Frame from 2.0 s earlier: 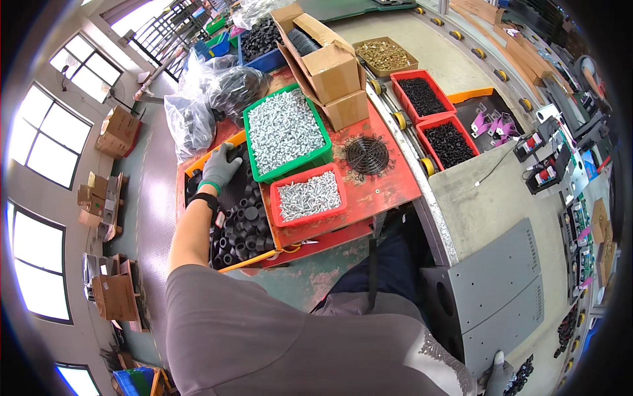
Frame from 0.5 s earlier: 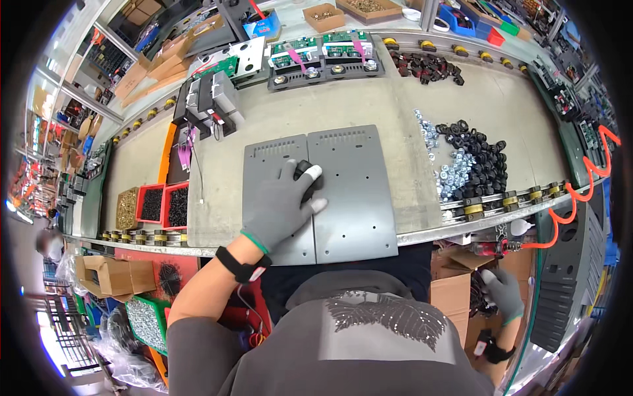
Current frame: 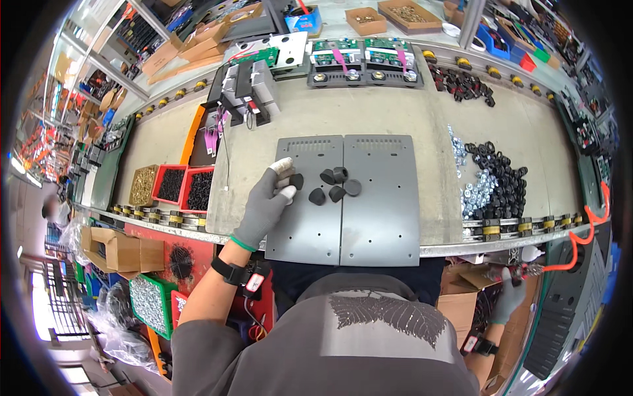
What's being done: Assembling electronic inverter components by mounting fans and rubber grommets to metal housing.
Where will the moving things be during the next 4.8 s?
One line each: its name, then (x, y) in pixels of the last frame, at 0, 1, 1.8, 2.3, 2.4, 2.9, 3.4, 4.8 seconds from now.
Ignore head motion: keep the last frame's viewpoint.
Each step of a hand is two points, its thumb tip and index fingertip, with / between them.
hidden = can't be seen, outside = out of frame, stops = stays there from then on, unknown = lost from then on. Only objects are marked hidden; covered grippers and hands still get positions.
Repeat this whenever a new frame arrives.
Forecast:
red pneumatic screwdriver: (509, 271) (452, 208) (446, 189) (470, 179) (487, 183) (470, 225) (461, 212) (450, 219)
black rubber foot: hidden hidden hidden hidden (131, 322) (318, 217) stops
left hand: (289, 189)/(285, 162) (156, 282)/(149, 272) (173, 334)/(160, 325) (142, 335)/(139, 331) (129, 315)/(129, 307) (312, 220)/(308, 213) (302, 235)/(286, 203) (136, 306)/(135, 299)
right hand: (506, 271)/(515, 267) (447, 172)/(452, 162) (442, 189)/(463, 171) (478, 181)/(486, 164) (492, 187)/(487, 167) (443, 221)/(455, 184) (445, 204)/(454, 177) (439, 210)/(441, 182)

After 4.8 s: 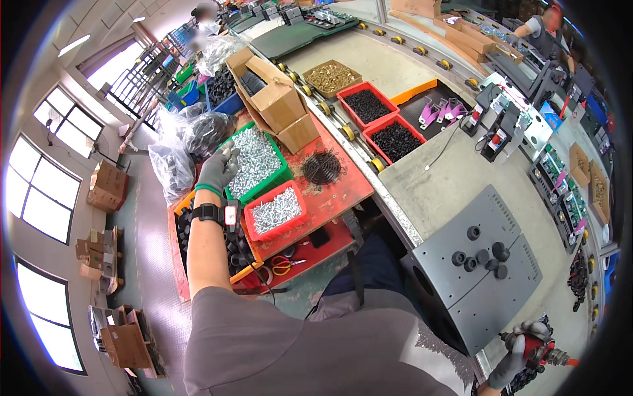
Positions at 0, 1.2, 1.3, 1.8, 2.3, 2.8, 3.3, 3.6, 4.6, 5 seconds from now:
red pneumatic screwdriver: (535, 349) (553, 376) hidden (572, 342) (556, 359) (547, 372) outside outside (516, 373) hidden
black rubber foot: (500, 271) (500, 271) (500, 271) (500, 271) (500, 271) (500, 271) (491, 302) (483, 322) (498, 341) (505, 352)
handful of silver screws: (230, 158) (502, 297) (502, 300) (489, 303) (489, 304) (480, 302) hidden hidden hidden (484, 323)
left hand: (226, 148)/(231, 143) (519, 288)/(511, 302) (519, 291)/(511, 304) (509, 292)/(502, 305) (512, 294)/(502, 310) (502, 296)/(496, 307) (495, 289)/(499, 277) (479, 334)/(486, 321) (462, 347)/(471, 340) (506, 328)/(499, 334)
right hand: (520, 338)/(535, 324) (540, 349)/(557, 343) (542, 356)/(558, 347) unknown

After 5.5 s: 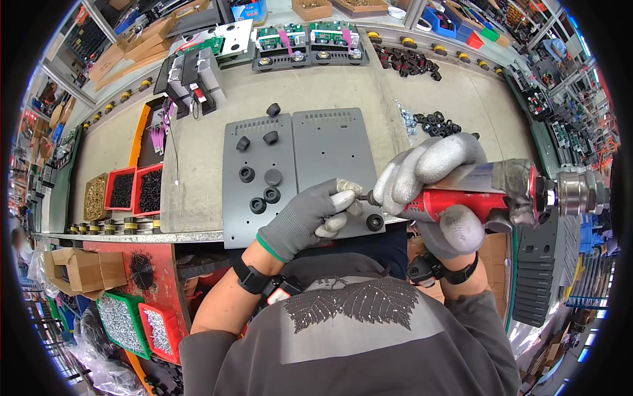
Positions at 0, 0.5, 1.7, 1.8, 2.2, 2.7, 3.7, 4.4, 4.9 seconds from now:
red pneumatic screwdriver: (475, 198) (469, 190) (413, 220) (392, 221) (357, 221) (343, 204) (395, 208) (354, 191) (334, 180)
black rubber foot: (273, 177) (273, 177) (312, 234) (309, 232) hidden hidden (306, 233) stops
left hand: (346, 194)/(361, 200) (341, 181)/(360, 184) (310, 228)/(303, 224) (310, 233)/(300, 225) (324, 241)/(308, 232) (319, 243)/(305, 234) (311, 232)/(307, 211) (284, 208)/(298, 208) (269, 189)/(290, 199)
right hand: (459, 223)/(422, 163) (447, 208)/(417, 155) (351, 260)/(341, 209) (339, 258)/(329, 214) (312, 257)/(299, 230) (299, 247)/(296, 226) (352, 250)/(327, 189) (309, 233)/(296, 177) (288, 218)/(274, 162)

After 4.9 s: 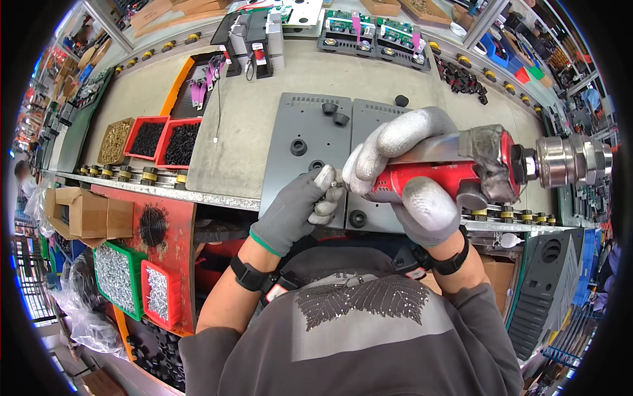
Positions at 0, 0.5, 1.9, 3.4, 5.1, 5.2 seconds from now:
red pneumatic screwdriver: (455, 170) (439, 192) (374, 188) (462, 134) (286, 174) (283, 174)
black rubber foot: (316, 166) (316, 166) (316, 166) hidden (272, 211) (271, 211)
left hand: (327, 166)/(343, 182) (323, 169)/(326, 179) (327, 230)/(322, 213) (343, 153)/(351, 156) (281, 220)/(269, 203) (281, 220)/(270, 203)
right hand: (410, 196)/(388, 138) (376, 230)/(362, 168) (330, 225)/(324, 209) (446, 139)/(418, 103) (252, 207)/(227, 193) (251, 206)/(226, 193)

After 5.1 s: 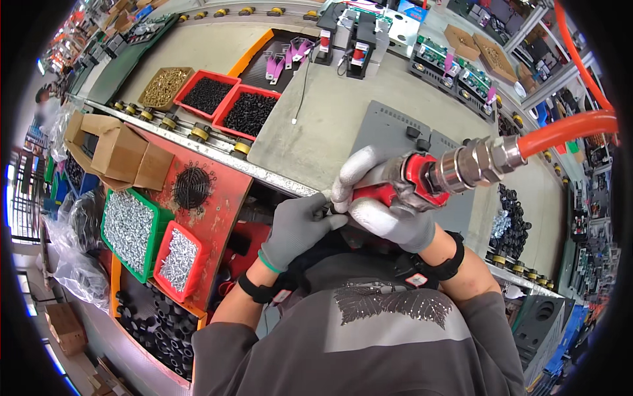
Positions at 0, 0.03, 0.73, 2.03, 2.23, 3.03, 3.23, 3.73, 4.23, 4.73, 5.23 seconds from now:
red pneumatic screwdriver: (405, 185) (403, 184) (397, 167) (557, 180) (555, 175) (553, 165) (551, 159) (561, 178) (555, 178) (554, 175) (550, 174)
black rubber foot: (334, 209) (332, 209) (340, 211) hidden hidden hidden hidden hidden hidden hidden (446, 196)
black rubber foot: (469, 143) (469, 143) (469, 143) (469, 143) (469, 143) (469, 143) (469, 143) (469, 143) (469, 143) (466, 151) (463, 158)
left hand: (343, 221)/(334, 201) (343, 221)/(335, 201) (343, 222)/(338, 198) (471, 148)/(471, 166) (473, 145)/(469, 162) (471, 149)/(469, 155) (471, 153)/(470, 155) (487, 153)/(487, 157) (483, 155)/(481, 160) (482, 149)/(475, 160) (464, 163)/(457, 152)
right hand: (354, 205)/(340, 184) (354, 203)/(338, 183) (344, 195)/(339, 177) (546, 168)/(545, 152) (541, 159)/(547, 151) (536, 152)/(536, 137) (536, 155)/(543, 136) (538, 161)/(546, 143) (531, 162)/(542, 146) (529, 160)/(539, 148) (529, 162)/(537, 150)

